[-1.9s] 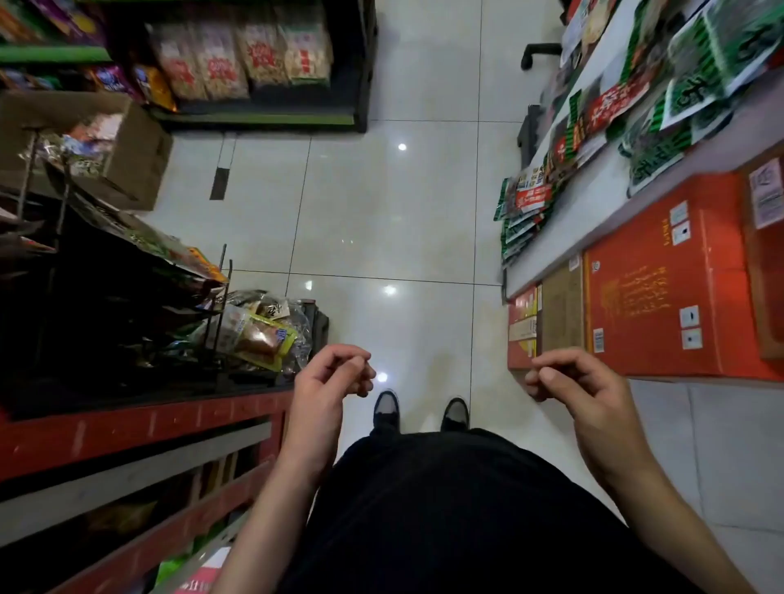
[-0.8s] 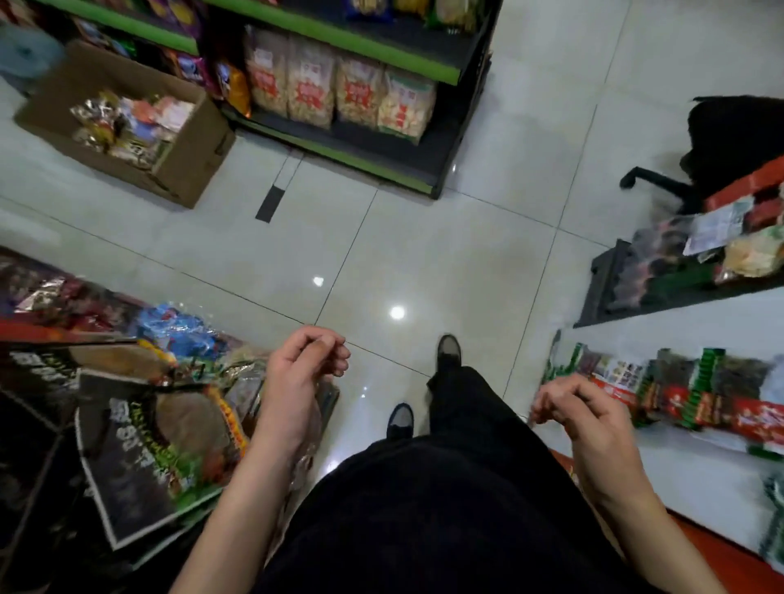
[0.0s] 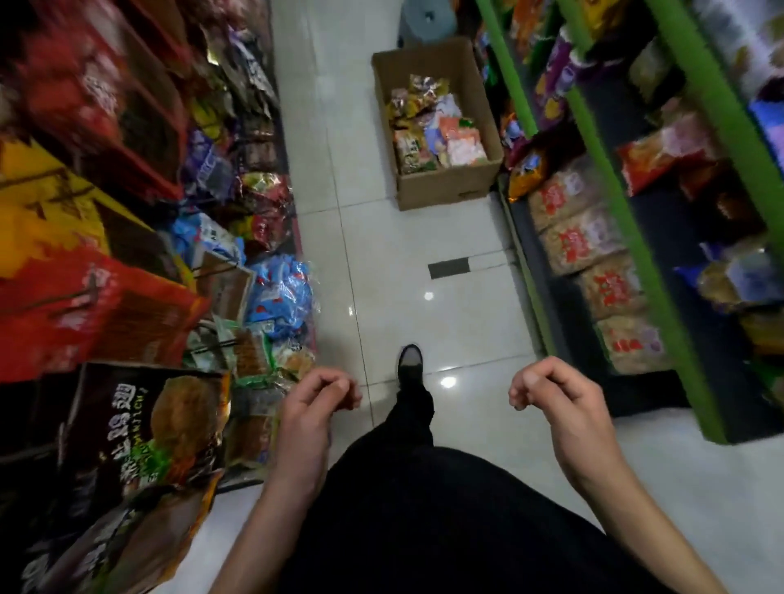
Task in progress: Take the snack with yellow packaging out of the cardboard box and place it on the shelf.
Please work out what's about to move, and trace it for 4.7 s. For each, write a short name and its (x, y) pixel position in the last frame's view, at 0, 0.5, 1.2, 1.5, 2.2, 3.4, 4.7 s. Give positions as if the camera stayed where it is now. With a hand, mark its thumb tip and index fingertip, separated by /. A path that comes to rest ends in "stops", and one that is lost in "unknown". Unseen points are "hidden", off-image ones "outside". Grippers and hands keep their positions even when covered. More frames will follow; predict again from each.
left hand: (346, 383)/(354, 391) (332, 118)/(340, 111) outside outside outside outside (411, 81)/(417, 97)
right hand: (524, 381)/(517, 395) (471, 129)/(470, 131) outside outside outside outside (413, 96)/(402, 122)

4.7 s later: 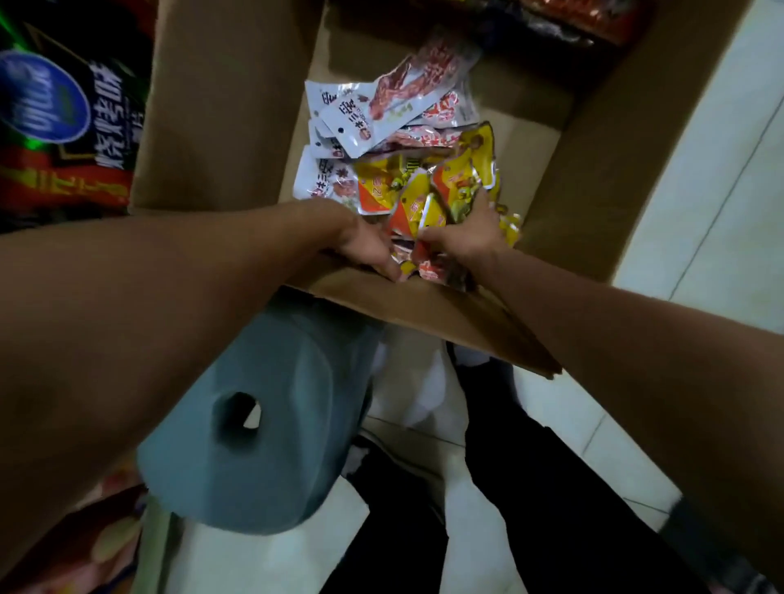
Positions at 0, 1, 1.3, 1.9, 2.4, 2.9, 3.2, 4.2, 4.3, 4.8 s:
yellow snack packet: (398, 181) (431, 182) (464, 194) (469, 228) hidden hidden hidden hidden hidden hidden
bunch of yellow snack packets: (466, 178) (498, 183) (513, 174) (551, 154) hidden hidden hidden hidden hidden hidden
left hand: (400, 279)/(390, 252) (428, 180)/(445, 120) (460, 217)/(459, 153) (493, 237)/(508, 173) unknown
right hand: (416, 231)/(480, 191) (456, 212)/(492, 199) (465, 213)/(491, 198) (482, 209)/(494, 175) unknown

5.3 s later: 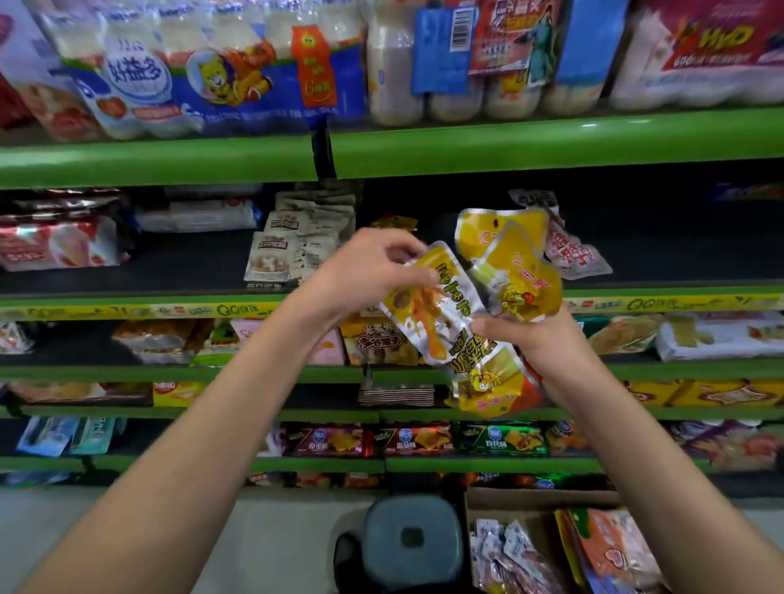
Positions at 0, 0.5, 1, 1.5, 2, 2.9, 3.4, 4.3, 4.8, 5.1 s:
yellow snack packet: (456, 325) (460, 377) (450, 352) (439, 398) (437, 342) (437, 324) (428, 311) (444, 353) (445, 338) (442, 353)
bunch of yellow snack packets: (512, 276) (513, 290) (503, 295) (491, 306) (456, 303) (427, 294) (446, 298) (455, 292) (482, 287) (506, 284)
left hand: (438, 282)/(433, 272) (443, 340)/(445, 346) (433, 332)/(449, 323) (459, 332)/(474, 334) (439, 300)/(449, 297) (405, 264)/(449, 275) (441, 284)/(427, 278) (416, 262)/(414, 265) (410, 274)/(419, 273) (440, 302)/(427, 282)
right hand: (466, 327)/(476, 293) (490, 327)/(481, 317) (494, 351)/(481, 315) (487, 354)/(450, 343) (478, 338)/(450, 294) (428, 363)/(446, 277) (424, 341)/(455, 278) (479, 351)/(452, 302) (474, 321)/(485, 268) (485, 323)/(474, 271)

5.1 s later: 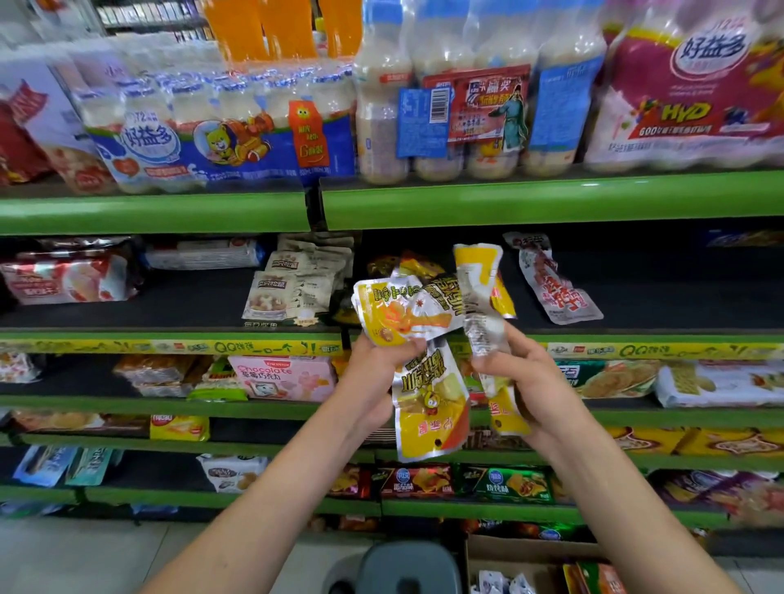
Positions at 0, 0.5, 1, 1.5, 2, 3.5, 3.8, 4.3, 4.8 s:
yellow snack packet: (429, 398) (383, 341) (382, 360) (379, 357) (371, 357) (373, 353) (354, 355) (360, 356) (364, 360)
yellow snack packet: hidden hidden hidden hidden hidden hidden (379, 255) (391, 264) (396, 265)
bunch of yellow snack packets: (488, 333) (506, 347) (482, 349) (468, 357) (474, 358) (486, 324) (494, 348) (485, 353) (490, 355)
left hand: (427, 346)/(416, 326) (396, 345)/(405, 344) (424, 374)/(428, 351) (414, 385)/(409, 353) (399, 386)/(404, 362) (409, 356)/(408, 331) (381, 360)/(377, 331) (389, 369)/(381, 339) (395, 373)/(386, 345)
right hand: (467, 372)/(458, 320) (505, 394)/(490, 361) (479, 352)/(486, 319) (479, 356)/(474, 350) (500, 348)/(495, 349) (486, 351)/(502, 304) (508, 343)/(495, 324) (499, 347)/(502, 305) (504, 347)/(530, 306)

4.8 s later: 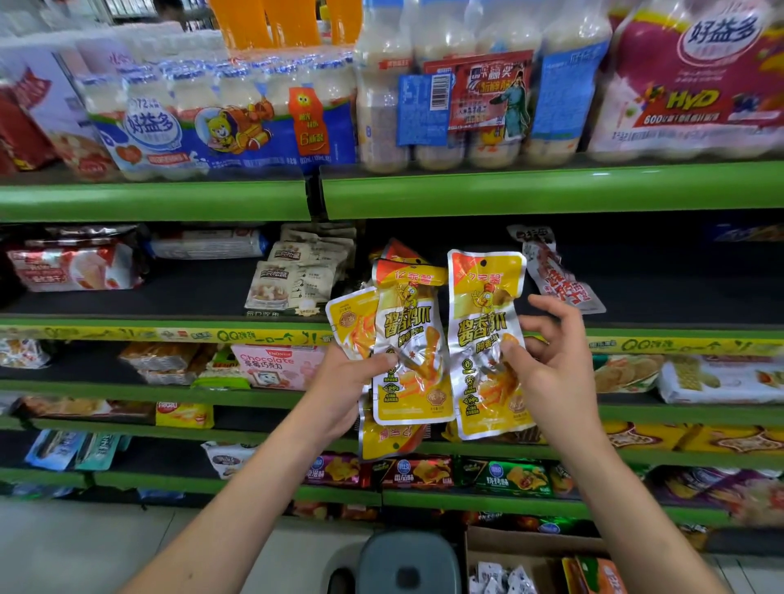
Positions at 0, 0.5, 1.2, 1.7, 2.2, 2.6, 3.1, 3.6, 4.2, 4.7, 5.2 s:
yellow snack packet: (364, 349) (363, 345) (376, 342) (305, 340) (296, 333) (311, 332) (313, 333) (332, 340) (372, 364) (376, 372) (446, 349)
yellow snack packet: (397, 255) (396, 252) (406, 276) (314, 257) (312, 254) (331, 257) (332, 257) (349, 261) (417, 269) (400, 284) (382, 285)
bunch of yellow snack packets: (489, 345) (495, 339) (427, 339) (429, 263) (432, 264) (455, 272) (433, 255) (417, 262) (427, 277) stops
left hand: (394, 363)/(385, 335) (394, 359)/(388, 328) (410, 351)/(415, 332) (314, 321)/(313, 309) (307, 315)/(304, 305) (326, 313)/(323, 302) (326, 316)/(329, 300) (342, 324)/(341, 310) (394, 337)/(408, 296) (398, 328)/(393, 291) (372, 298)/(371, 287)
right hand: (503, 338)/(529, 296) (512, 334)/(537, 297) (448, 336)/(450, 355) (456, 265)/(462, 256) (470, 253)/(464, 263) (482, 249)/(475, 258) (399, 272)/(412, 251) (404, 299)/(410, 270) (401, 371)/(352, 305) (417, 361)/(421, 316) (434, 363)/(445, 354)

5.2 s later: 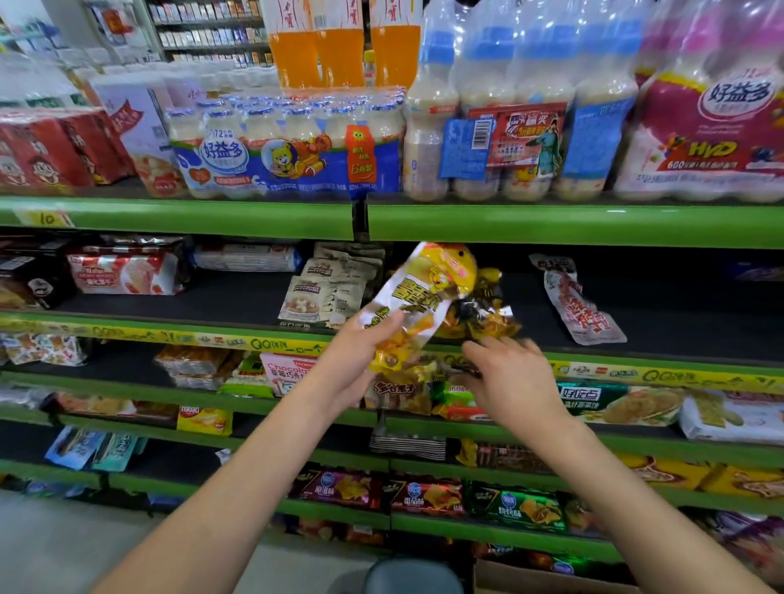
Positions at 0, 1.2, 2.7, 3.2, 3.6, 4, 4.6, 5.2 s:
yellow snack packet: (472, 367) (497, 375) (497, 380) (504, 382) (510, 384) (517, 386) (530, 303) (510, 303)
yellow snack packet: (414, 304) (408, 365) (419, 372) (414, 368) (410, 365) (406, 361) (418, 322) (450, 304)
left hand: (404, 315)/(403, 305) (397, 405)/(401, 360) (392, 367)/(402, 354) unknown
right hand: (459, 380)/(471, 372) (513, 365)/(507, 353) (524, 368)/(491, 367) unknown

